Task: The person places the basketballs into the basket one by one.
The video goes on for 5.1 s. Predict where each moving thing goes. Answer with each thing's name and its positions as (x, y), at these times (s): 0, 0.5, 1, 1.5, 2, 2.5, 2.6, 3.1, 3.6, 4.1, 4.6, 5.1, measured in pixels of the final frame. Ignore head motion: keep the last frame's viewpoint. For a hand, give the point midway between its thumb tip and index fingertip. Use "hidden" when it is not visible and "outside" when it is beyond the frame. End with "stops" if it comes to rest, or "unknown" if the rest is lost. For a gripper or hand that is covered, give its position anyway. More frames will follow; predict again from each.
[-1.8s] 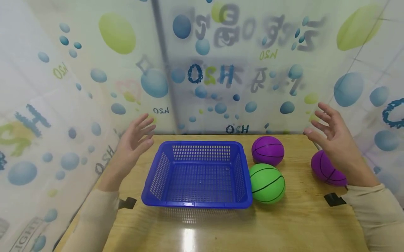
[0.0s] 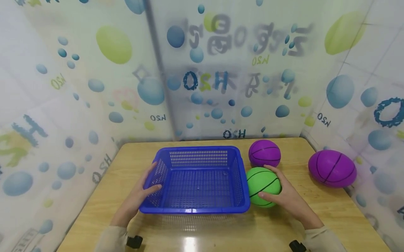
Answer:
green mini basketball: (263, 187) (263, 188) (264, 188) (272, 171) (266, 149) (232, 143) (227, 142) (218, 155) (214, 182) (214, 186) (218, 183) (218, 183)
right hand: (260, 178) (260, 179) (261, 179) (271, 163) (265, 141) (230, 137) (225, 136) (215, 150) (206, 179) (208, 175) (218, 163) (246, 130)

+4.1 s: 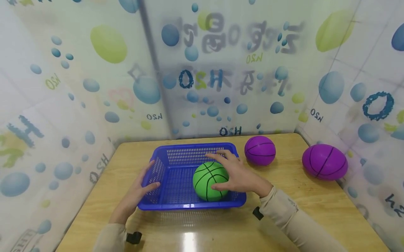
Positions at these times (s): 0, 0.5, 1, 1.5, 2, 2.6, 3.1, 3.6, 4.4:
right hand: (205, 171) (215, 159) (241, 126) (279, 94) (272, 107) (264, 128) (257, 141) stops

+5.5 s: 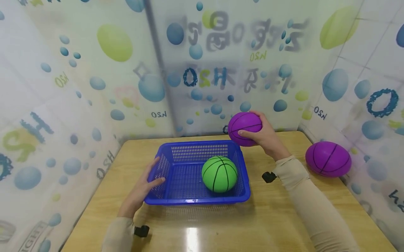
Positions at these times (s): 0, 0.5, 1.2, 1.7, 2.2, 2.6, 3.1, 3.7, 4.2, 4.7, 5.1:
purple mini basketball: (245, 129) (216, 126) (187, 134) (178, 154) (184, 166) stops
right hand: (242, 121) (211, 118) (182, 127) (172, 148) (172, 150) (176, 146) (180, 142) (192, 123) (244, 79) (302, 70) (321, 81)

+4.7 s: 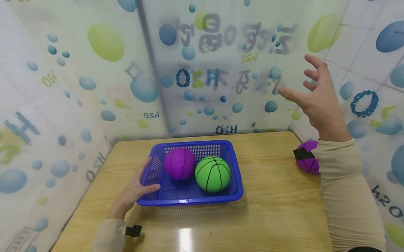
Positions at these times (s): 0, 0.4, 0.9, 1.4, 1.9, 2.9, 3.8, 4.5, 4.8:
purple mini basketball: (314, 157) (314, 157) (314, 157) (314, 157) (314, 154) (312, 155) (312, 155) (297, 140) (284, 133)
right hand: (291, 72) (309, 83) (319, 110) (318, 136) (309, 148) (306, 149) (308, 151) (301, 135) (287, 125)

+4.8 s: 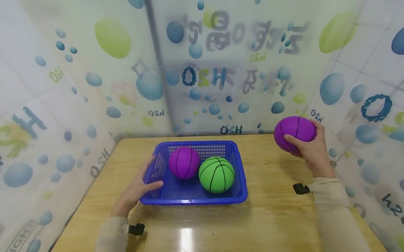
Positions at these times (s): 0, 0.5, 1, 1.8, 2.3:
purple mini basketball: (295, 135) (259, 122) (232, 119) (219, 139) (216, 144)
right hand: (295, 127) (260, 114) (230, 113) (217, 131) (220, 131)

